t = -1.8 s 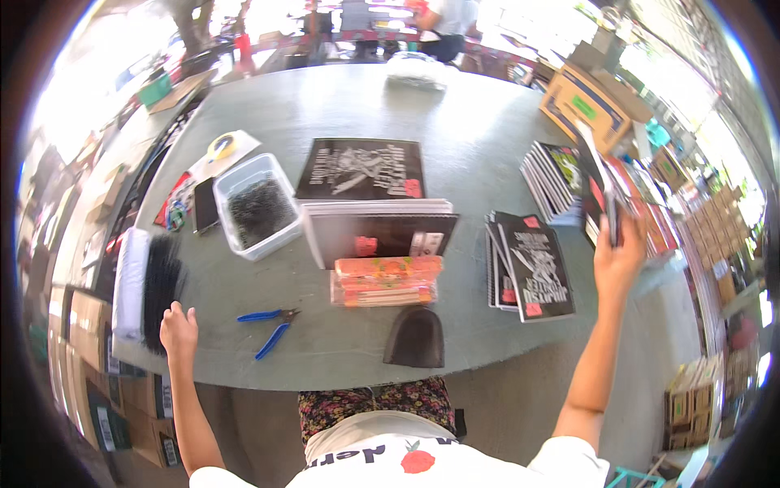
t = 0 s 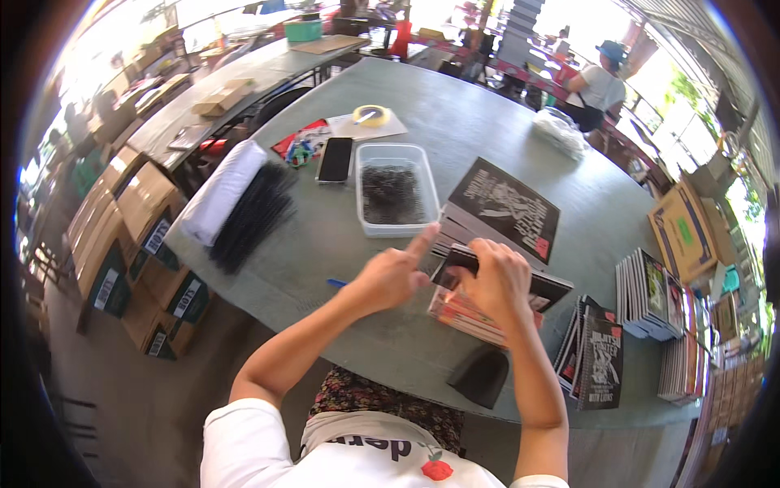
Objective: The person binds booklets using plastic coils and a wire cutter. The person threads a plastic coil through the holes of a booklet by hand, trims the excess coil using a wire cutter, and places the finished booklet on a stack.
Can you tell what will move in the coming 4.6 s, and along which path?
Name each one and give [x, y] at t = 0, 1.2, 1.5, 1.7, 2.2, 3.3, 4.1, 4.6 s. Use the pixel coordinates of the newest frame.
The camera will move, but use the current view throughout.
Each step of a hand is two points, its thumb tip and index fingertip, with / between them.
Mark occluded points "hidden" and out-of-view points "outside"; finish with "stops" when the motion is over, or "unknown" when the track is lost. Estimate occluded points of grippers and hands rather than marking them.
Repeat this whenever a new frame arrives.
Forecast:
black Jiujitsu booklet: [518, 283] [525, 293] [525, 286] [525, 286] [503, 283] [490, 280] [483, 281] [483, 281]
black plastic coil: hidden [445, 247] [441, 241] [440, 239] [416, 253] hidden [466, 259] [473, 261]
black rubber grip pad: [479, 375] [479, 375] [479, 375] [479, 375] [479, 375] [462, 296] [447, 250] [455, 252]
left hand: [421, 286]/[429, 232] [458, 247]/[443, 246] [440, 250]/[436, 242] [436, 248]/[435, 241] [476, 354]/[479, 343] [444, 261]/[463, 244] [438, 259]/[460, 242] [449, 264]/[475, 251]
right hand: [451, 267]/[474, 261] [471, 264]/[470, 247] [467, 254]/[471, 241] [464, 253]/[474, 242] [489, 272]/[499, 256] [517, 288]/[518, 280] [506, 285]/[510, 277] [509, 286]/[504, 277]

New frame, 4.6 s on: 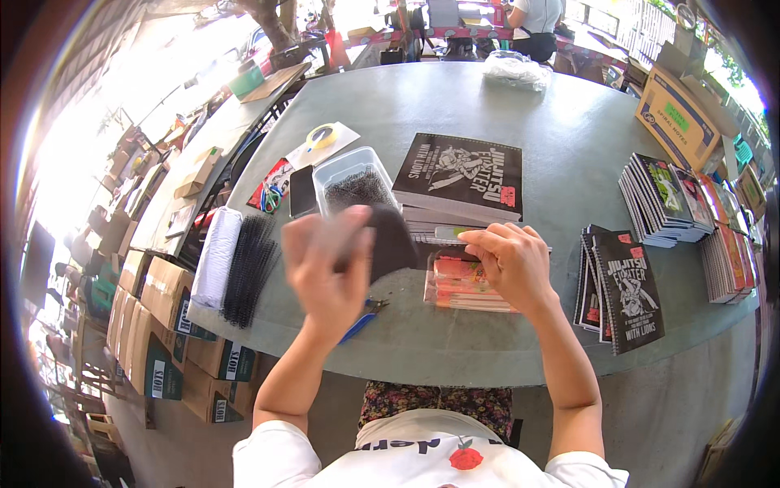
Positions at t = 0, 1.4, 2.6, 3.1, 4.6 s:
black Jiujitsu booklet: [451, 253] [466, 246] [457, 249] [464, 252] [461, 246]
black plastic coil: [427, 239] [406, 234] hidden hidden [369, 249]
black rubber grip pad: [388, 242] [424, 328] [415, 254] [447, 271] [444, 345]
left hand: [395, 254]/[407, 233] [389, 242]/[383, 229] [390, 242]/[397, 223] [418, 252]/[423, 234] [441, 289]/[434, 274]
right hand: [474, 249]/[465, 241] [441, 259]/[431, 228] [475, 243]/[472, 242] [479, 249]/[469, 240] [449, 249]/[451, 235]

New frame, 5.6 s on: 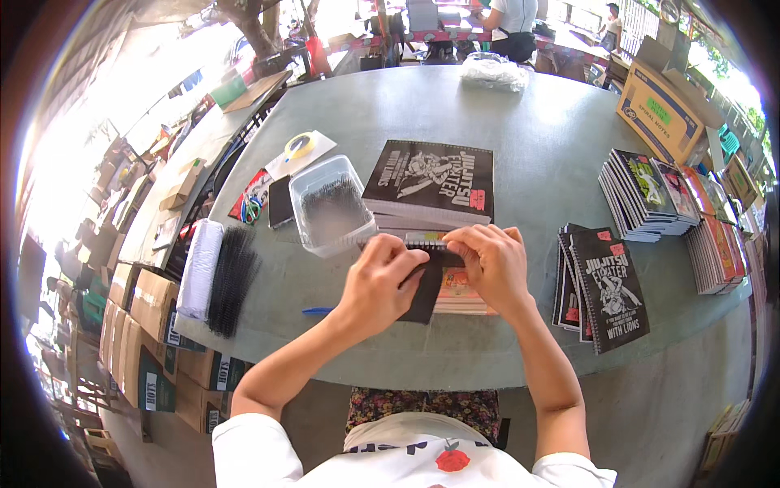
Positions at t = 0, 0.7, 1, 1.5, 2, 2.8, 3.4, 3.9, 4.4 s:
black Jiujitsu booklet: [441, 256] [432, 245] [412, 253] [408, 255] [419, 250] [422, 249] [460, 250] [464, 248] [483, 244]
black plastic coil: [414, 244] [400, 242] [393, 240] [393, 240] [393, 240] [393, 240] hidden hidden hidden
blue-handled wire cutter: [317, 311] [317, 311] [317, 311] [356, 318] [406, 270] [379, 336] stops
black rubber grip pad: [422, 290] [441, 273] [430, 352] [430, 352] [430, 352] [430, 352] [429, 258] [444, 259] [476, 242]
left hand: [411, 263]/[418, 250] [414, 253]/[419, 239] [431, 324]/[427, 301] [340, 334]/[350, 307] [390, 285]/[385, 255] [436, 335]/[432, 302] [406, 241]/[409, 224] [422, 244]/[430, 224] [443, 234]/[456, 210]
right hand: [454, 242]/[450, 242] [461, 251]/[453, 231] [442, 248]/[439, 226] [426, 247]/[431, 236] [433, 253]/[438, 243] [458, 244]/[465, 234] [472, 252]/[468, 246] [475, 252]/[472, 244] [505, 236]/[472, 233]

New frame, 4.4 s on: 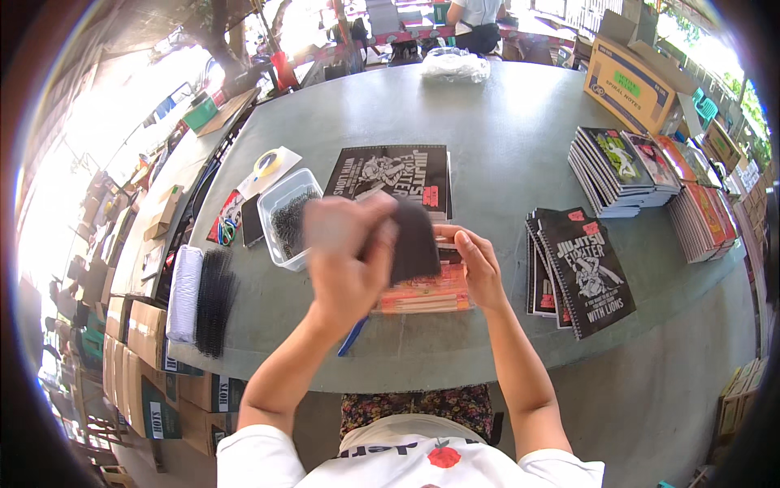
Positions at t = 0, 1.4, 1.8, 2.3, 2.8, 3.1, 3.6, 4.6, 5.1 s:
black Jiujitsu booklet: [439, 242] [382, 253] [386, 257] [392, 253] [378, 247] [385, 249] [394, 252] [607, 225] [575, 269]
black plastic coil: hidden [373, 247] [374, 244] [362, 238] [362, 238] [360, 238] [374, 243] [623, 161] [546, 277]
blue-handled wire cutter: [352, 337] [352, 337] [352, 337] [352, 337] [303, 300] [303, 265] [304, 297] [321, 290] [310, 306]
black rubber grip pad: [412, 242] [440, 354] stops
left hand: [390, 237]/[396, 212] [462, 258]/[458, 238] [461, 247]/[458, 236] [437, 295]/[435, 269] [323, 318]/[322, 298] [327, 278]/[336, 269] [322, 273]/[348, 277] [336, 296]/[330, 276] [318, 314]/[306, 291]
right hand: [458, 231]/[427, 231] [464, 262]/[462, 248] [466, 254]/[464, 244] [469, 246]/[464, 236] [386, 233]/[385, 191] [337, 241]/[321, 225] [338, 244]/[340, 236] [643, 255]/[631, 241] [587, 265]/[613, 242]

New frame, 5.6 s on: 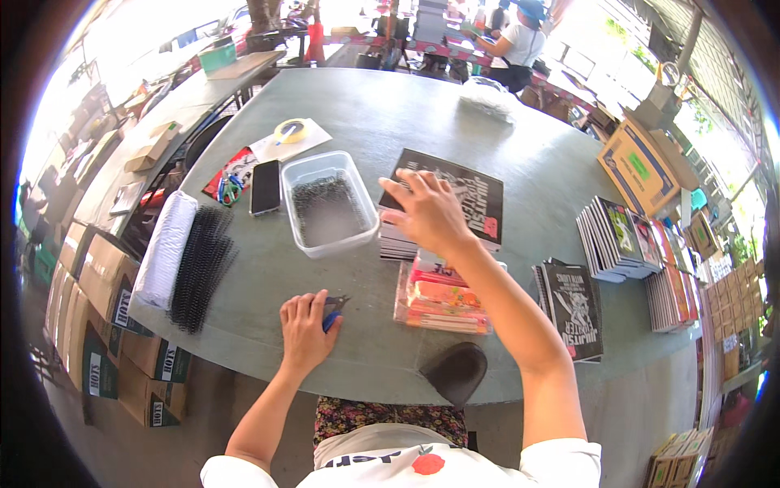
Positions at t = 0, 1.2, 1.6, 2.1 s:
black Jiujitsu booklet: [457, 195] [545, 262] [604, 329] [604, 329]
blue-handled wire cutter: [331, 312] [358, 344] stops
left hand: [335, 321]/[322, 295] [399, 229]/[400, 196] [270, 252]/[262, 236] [183, 273]/[178, 278]
right hand: [397, 209]/[396, 190] [517, 268]/[521, 243] [513, 268]/[517, 254] [440, 248]/[454, 221]

